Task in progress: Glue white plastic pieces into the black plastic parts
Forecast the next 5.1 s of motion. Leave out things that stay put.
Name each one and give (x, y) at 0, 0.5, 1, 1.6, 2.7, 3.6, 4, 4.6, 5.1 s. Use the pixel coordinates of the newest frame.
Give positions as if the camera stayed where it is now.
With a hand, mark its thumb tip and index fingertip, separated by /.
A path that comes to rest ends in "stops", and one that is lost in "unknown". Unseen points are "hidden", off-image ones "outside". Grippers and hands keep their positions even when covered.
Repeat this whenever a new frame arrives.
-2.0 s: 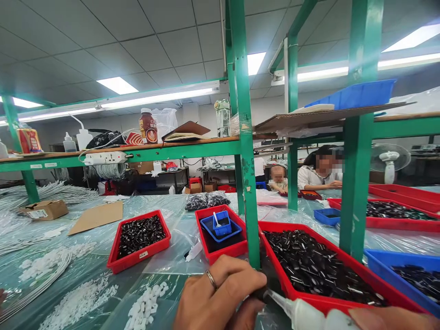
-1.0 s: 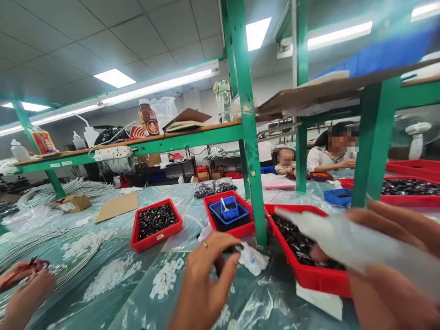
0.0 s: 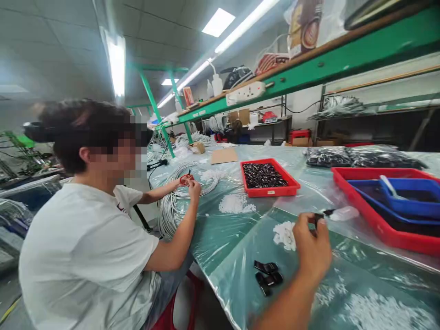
black plastic part: (317, 219) (306, 217) (317, 224) (410, 287) (385, 282) (418, 296) (428, 306) (431, 308) outside
left hand: (311, 212)/(307, 205) (310, 216)/(312, 217) (318, 222)/(320, 219) (429, 295)/(439, 291) (411, 284)/(388, 296) (435, 300)/(426, 303) outside outside outside
right hand: (276, 216)/(276, 209) (378, 258)/(357, 251) (304, 228)/(309, 227) outside outside outside outside outside outside

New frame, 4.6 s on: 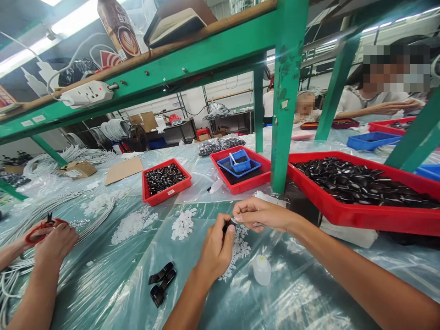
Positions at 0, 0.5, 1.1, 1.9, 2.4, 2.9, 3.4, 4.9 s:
black plastic part: (227, 225) (229, 227) (228, 228) (221, 231) (217, 233) (239, 215) hidden hidden
left hand: (233, 224)/(234, 225) (234, 227)/(238, 225) (233, 227)/(239, 226) (219, 217)/(214, 236) (216, 223)/(219, 224) (215, 214)/(222, 217) (217, 215)/(219, 218) (183, 212)/(187, 209)
right hand: (234, 219)/(240, 222) (233, 223)/(241, 225) (231, 225)/(239, 227) (238, 196)/(237, 198) (224, 235)/(218, 228) (243, 220)/(235, 210) unknown

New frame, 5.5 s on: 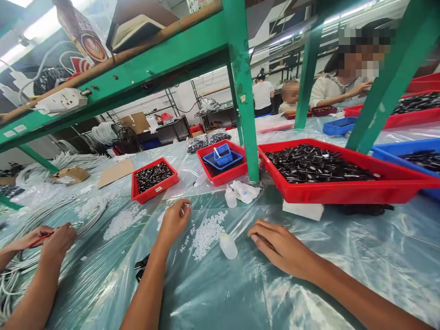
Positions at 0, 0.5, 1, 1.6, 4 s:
left hand: (191, 206)/(192, 204) (199, 206)/(203, 215) (189, 203)/(190, 212) (194, 203)/(189, 214) (168, 197)/(176, 205)
right hand: (255, 233)/(252, 243) (261, 233)/(262, 244) (286, 212)/(276, 211) (281, 173)/(282, 168) (195, 206)/(193, 206)

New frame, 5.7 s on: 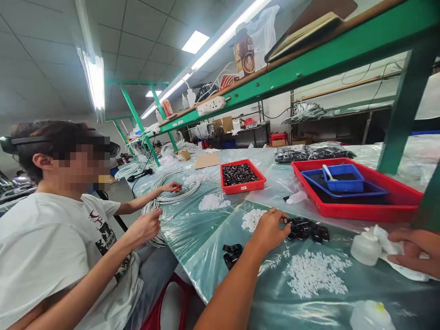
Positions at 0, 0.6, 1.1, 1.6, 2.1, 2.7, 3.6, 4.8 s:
translucent glue bottle with long nozzle: (366, 247) hidden hidden hidden (346, 234) (349, 233) (351, 224) (354, 227)
black plastic part: (286, 221) (288, 223) (292, 226) (291, 214) (291, 217) (296, 220) stops
left hand: (287, 225)/(289, 220) (296, 227)/(294, 224) (303, 230)/(297, 225) (294, 216)/(298, 214) (299, 217)/(301, 216) (301, 220)/(305, 220) (307, 225)/(313, 223) (304, 223)/(307, 218)

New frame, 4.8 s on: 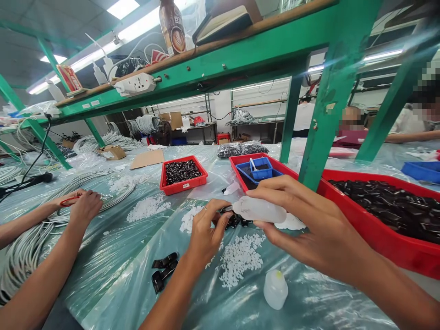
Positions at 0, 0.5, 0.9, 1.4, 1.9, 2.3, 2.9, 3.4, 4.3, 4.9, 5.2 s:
translucent glue bottle with long nozzle: (258, 210) (260, 207) (262, 210) (260, 210) (257, 213) (255, 214) (262, 204) (265, 192) (264, 211) (270, 209) (270, 209)
black plastic part: (224, 211) (224, 210) (225, 211) (226, 211) (228, 211) (228, 211) (227, 210) (226, 210) (226, 210) (227, 210) (203, 198)
left hand: (228, 212)/(231, 206) (227, 210)/(232, 206) (228, 211)/(233, 206) (229, 212)/(234, 206) (231, 212)/(235, 206) (229, 213)/(235, 206) (231, 212)/(235, 206) (229, 212)/(232, 207) (230, 212)/(232, 208) (231, 212)/(231, 208) (208, 198)/(207, 196)
right hand: (262, 215)/(247, 196) (264, 213)/(249, 197) (267, 215)/(248, 196) (264, 214)/(245, 191) (266, 217)/(243, 197) (266, 218)/(244, 195) (269, 207)/(256, 178) (266, 191)/(264, 189) (262, 212)/(264, 194) (253, 257)/(247, 262) (254, 236)/(248, 242)

